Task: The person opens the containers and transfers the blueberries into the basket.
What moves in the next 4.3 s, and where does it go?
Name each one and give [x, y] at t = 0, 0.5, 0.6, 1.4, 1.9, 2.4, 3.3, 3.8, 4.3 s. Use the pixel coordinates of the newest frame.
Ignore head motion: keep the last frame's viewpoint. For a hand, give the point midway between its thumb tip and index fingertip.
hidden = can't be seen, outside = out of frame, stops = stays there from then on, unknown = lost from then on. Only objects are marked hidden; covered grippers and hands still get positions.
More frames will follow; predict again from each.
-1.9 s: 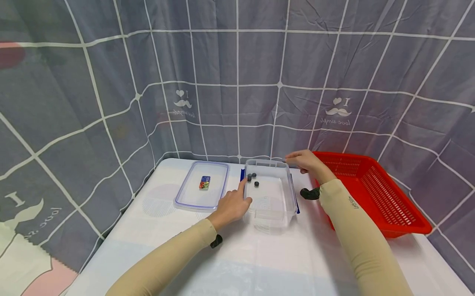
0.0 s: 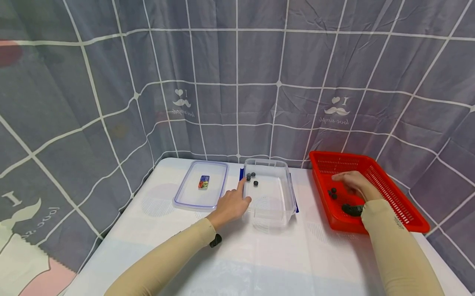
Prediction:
right hand: [331, 179] [316, 169] [312, 168] [282, 165] [267, 167] [256, 169] [254, 178] [254, 182] [254, 183]

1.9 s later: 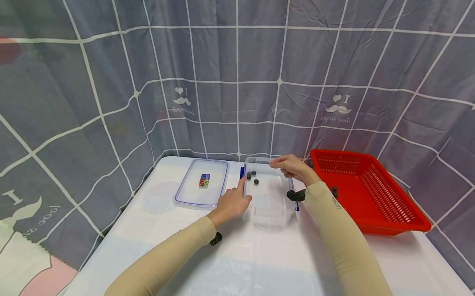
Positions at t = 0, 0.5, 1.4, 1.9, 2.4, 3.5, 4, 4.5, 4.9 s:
blueberry: [256, 182] [256, 182] [256, 182] [256, 182] [256, 181] [254, 179] [253, 168] [259, 161] [272, 156]
right hand: [268, 165] [257, 167] [255, 177] [255, 180] [254, 181] [254, 179] [251, 168] [258, 160] [271, 156]

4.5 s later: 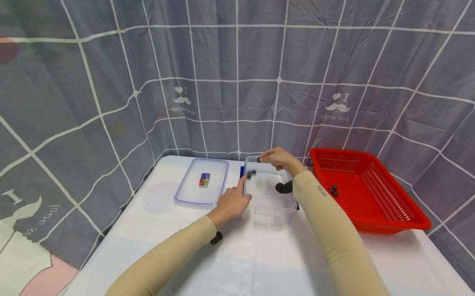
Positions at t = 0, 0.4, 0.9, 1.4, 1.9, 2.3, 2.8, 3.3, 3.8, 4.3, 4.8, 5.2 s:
blueberry: [259, 160] [272, 155] [293, 155] [313, 158] [330, 168] [338, 176] [347, 187] [344, 198] stops
right hand: [257, 159] [271, 155] [291, 156] [313, 159] [330, 168] [338, 178] [354, 188] [350, 184] [318, 164] [290, 159] [266, 158] [255, 163]

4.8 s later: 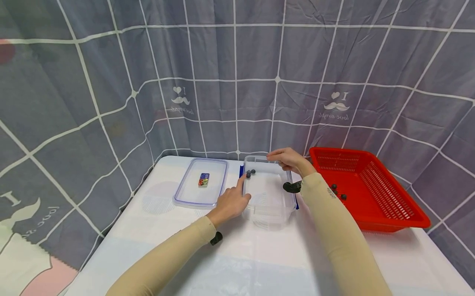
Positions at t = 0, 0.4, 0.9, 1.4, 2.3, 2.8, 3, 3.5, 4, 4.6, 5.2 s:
blueberry: [249, 176] [249, 176] [249, 176] [249, 176] [248, 174] [248, 175] [249, 175] [250, 174] [252, 170] [259, 162] [273, 157]
right hand: [265, 158] [255, 163] [250, 168] [247, 174] [246, 177] [247, 177] [248, 177] [250, 176] [250, 171] [257, 162] [272, 157]

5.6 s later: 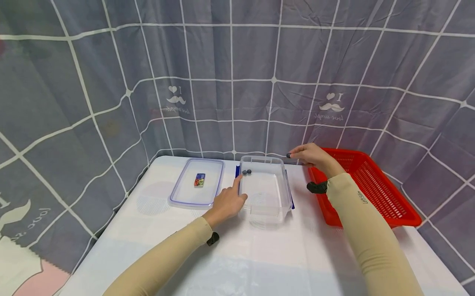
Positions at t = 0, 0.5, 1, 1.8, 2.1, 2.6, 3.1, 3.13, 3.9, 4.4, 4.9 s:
blueberry: [289, 155] [309, 157] [321, 164] [333, 183] [335, 185] hidden hidden hidden [337, 173] stops
right hand: [288, 156] [309, 157] [322, 164] [336, 185] [340, 187] [322, 174] [297, 158] [295, 157] [260, 159] [252, 164] [250, 171]

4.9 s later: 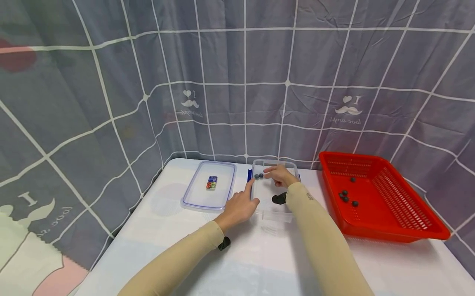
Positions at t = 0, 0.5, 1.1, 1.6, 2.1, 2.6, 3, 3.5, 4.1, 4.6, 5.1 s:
blueberry: [261, 175] [260, 177] [261, 178] [263, 172] [274, 164] [288, 159] [306, 159] [328, 164] [345, 177] [350, 183] [344, 190]
right hand: [262, 174] [260, 178] [259, 179] [261, 172] [270, 163] [286, 159] [303, 159] [325, 164] [343, 178] [346, 184] [340, 176]

